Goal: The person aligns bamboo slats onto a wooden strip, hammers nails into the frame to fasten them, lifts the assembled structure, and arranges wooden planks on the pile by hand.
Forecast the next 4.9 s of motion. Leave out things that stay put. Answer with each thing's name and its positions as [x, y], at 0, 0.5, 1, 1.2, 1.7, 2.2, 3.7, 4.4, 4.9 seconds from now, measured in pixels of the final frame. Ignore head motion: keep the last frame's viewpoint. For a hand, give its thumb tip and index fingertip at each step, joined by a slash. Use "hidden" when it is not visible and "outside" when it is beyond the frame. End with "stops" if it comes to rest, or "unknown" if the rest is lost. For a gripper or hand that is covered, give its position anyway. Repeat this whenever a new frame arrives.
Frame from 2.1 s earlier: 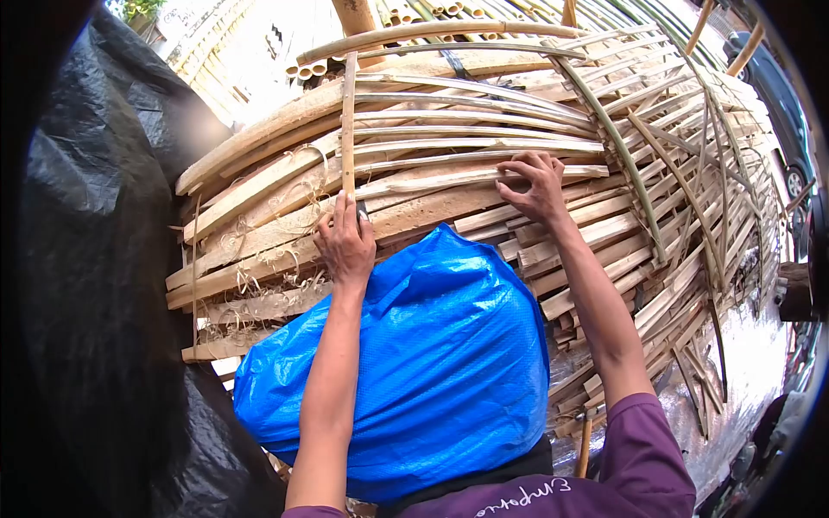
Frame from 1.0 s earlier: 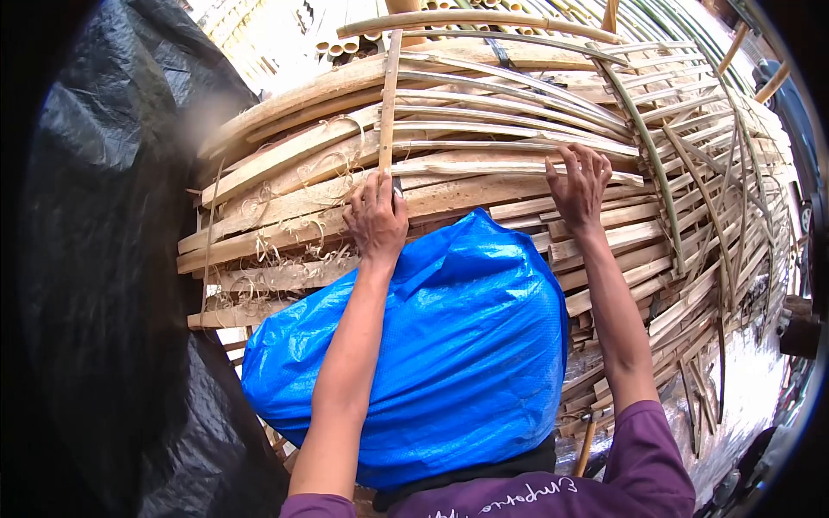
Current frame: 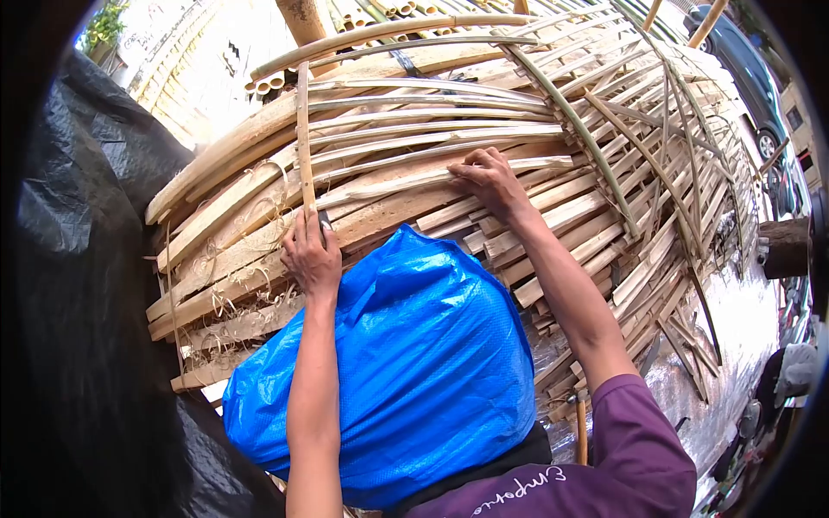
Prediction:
narrow flat wooden strip: [306, 166] [306, 166] [312, 182] [311, 177] [311, 175] [309, 174] [310, 179] [309, 191] [305, 191]
left hand: [327, 230]/[312, 210] [328, 231]/[313, 212] [325, 222]/[314, 195] [324, 218]/[314, 188] [327, 216]/[320, 181] [322, 214]/[317, 182] [324, 215]/[317, 186] [317, 212]/[309, 191] [315, 220]/[313, 218]
right hand: [457, 183]/[453, 169] [460, 189]/[455, 164] [644, 379]/[650, 367] [648, 428]/[655, 422] [641, 426]/[645, 420] [640, 432]/[640, 430] [645, 435]/[647, 430] [672, 384]/[671, 379] [479, 255]/[485, 239]

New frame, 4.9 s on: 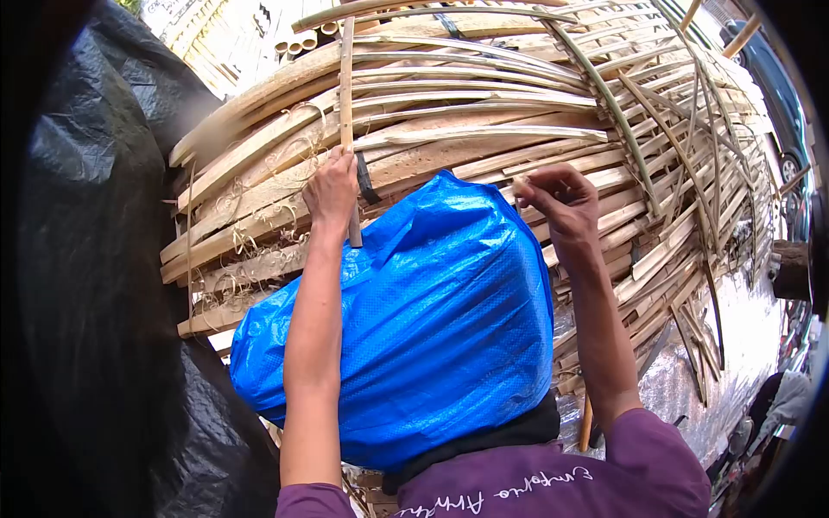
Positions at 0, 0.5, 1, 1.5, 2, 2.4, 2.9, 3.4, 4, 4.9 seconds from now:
pale split bamboo slat: [490, 131] [490, 131] [490, 131] [490, 131] [490, 131] [490, 131] [490, 131] [490, 131] [487, 152] [491, 146]
small metal nail: [516, 189] [425, 173] [382, 140] [349, 142] [344, 143] [343, 143] [343, 142] [341, 143] [345, 142] hidden
left hand: [354, 158]/[350, 157] [354, 161]/[352, 158] [354, 162]/[331, 131] [354, 160]/[320, 135] [355, 161]/[323, 136] [354, 158]/[320, 137] [346, 146]/[311, 132] [347, 147]/[318, 134] [349, 142]/[327, 133] [351, 141]/[342, 140]
right hand: [522, 192]/[528, 179] [431, 188]/[444, 149] [384, 142]/[386, 127] [351, 139]/[350, 135] [349, 139]/[350, 137] [347, 139]/[348, 139] [345, 142]/[351, 142] [348, 147]/[349, 144] [379, 147]/[365, 126] [406, 140]/[405, 141]

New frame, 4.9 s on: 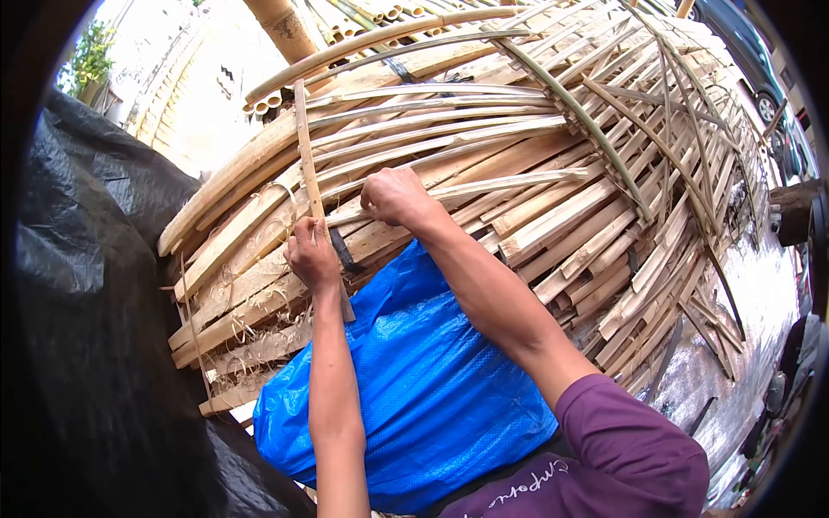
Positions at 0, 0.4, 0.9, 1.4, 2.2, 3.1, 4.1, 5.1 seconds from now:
pale split bamboo slat: [464, 189] [462, 181] [458, 172] [455, 175] [452, 175] [453, 175] [450, 175] [444, 182]
narrow flat wooden strip: [313, 197] [315, 197] [315, 196] [314, 198] [314, 198] [315, 197] [314, 197] [320, 213]
right hand: [375, 207]/[374, 208] [380, 202]/[379, 205] [382, 204]/[377, 206] [356, 210]/[332, 193] [342, 230]/[324, 215] [346, 230]/[308, 199] [342, 231]/[309, 188] [602, 427]/[617, 409]

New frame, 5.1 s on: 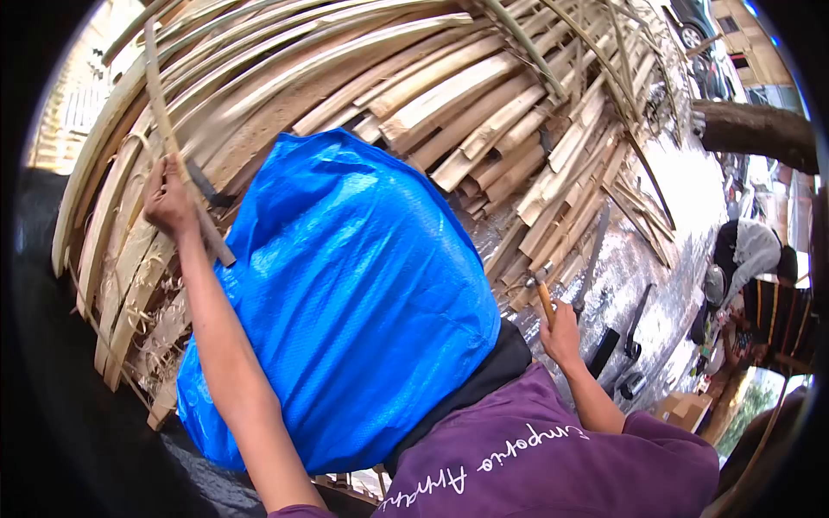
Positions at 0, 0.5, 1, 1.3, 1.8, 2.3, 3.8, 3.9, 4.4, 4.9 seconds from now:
narrow flat wooden strip: [174, 150] [160, 152] [156, 150] [158, 155] [158, 156] [159, 158] [161, 159] [162, 160] [160, 151] [160, 146]
wooden-handled hammer: [547, 306] [565, 299] [183, 111] [178, 138] [183, 134] [173, 141] [180, 139] [179, 144] [215, 106] [214, 114]
right hand: [544, 323]/[556, 302] [563, 311]/[564, 308] [210, 123]/[229, 107] [188, 144]/[209, 129] [196, 143]/[214, 129] [187, 151]/[205, 138] [193, 153]/[210, 140] [191, 152]/[209, 139] [221, 121]/[237, 112] [223, 126]/[242, 116]

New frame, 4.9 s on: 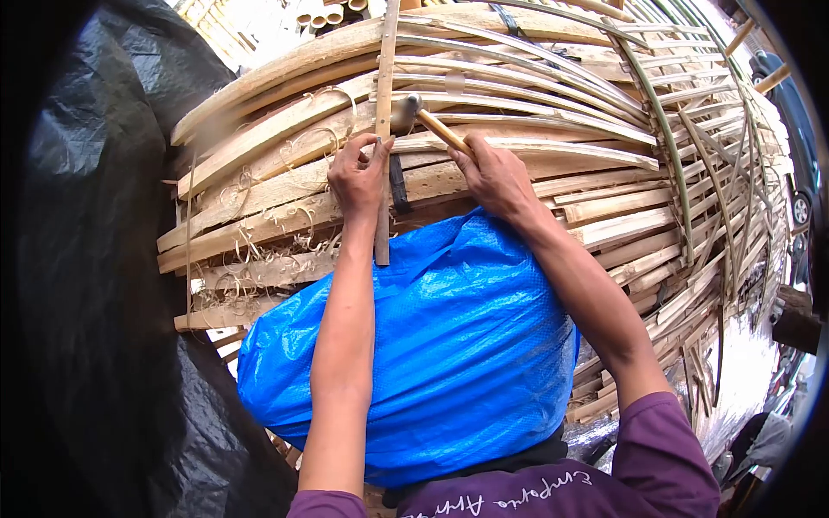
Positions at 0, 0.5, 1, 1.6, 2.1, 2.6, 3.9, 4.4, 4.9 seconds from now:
wooden-handled hammer: [448, 136] [435, 138] [440, 131] [436, 134] [432, 139] [428, 141] stops
left hand: [390, 144]/[374, 141] [390, 144]/[366, 130] [392, 162]/[379, 145] [419, 171]/[400, 144] [422, 173]/[400, 144] [432, 178]/[402, 144] [447, 172]/[425, 145] stops
right hand: [454, 154]/[470, 155] [443, 156]/[458, 157] [446, 149]/[459, 150] [445, 153]/[454, 149] [441, 157]/[456, 156] stops

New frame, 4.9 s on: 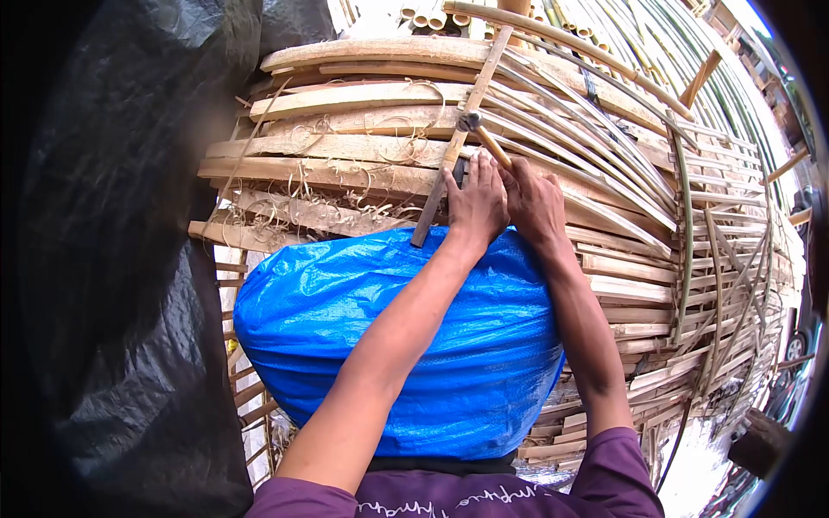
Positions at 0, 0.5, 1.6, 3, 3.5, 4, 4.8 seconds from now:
left hand: [502, 193]/[489, 160] [501, 194]/[492, 161] [499, 190]/[493, 161] [498, 188]/[491, 159] [495, 192]/[490, 162] [453, 182]/[447, 160] [454, 181]/[450, 161]

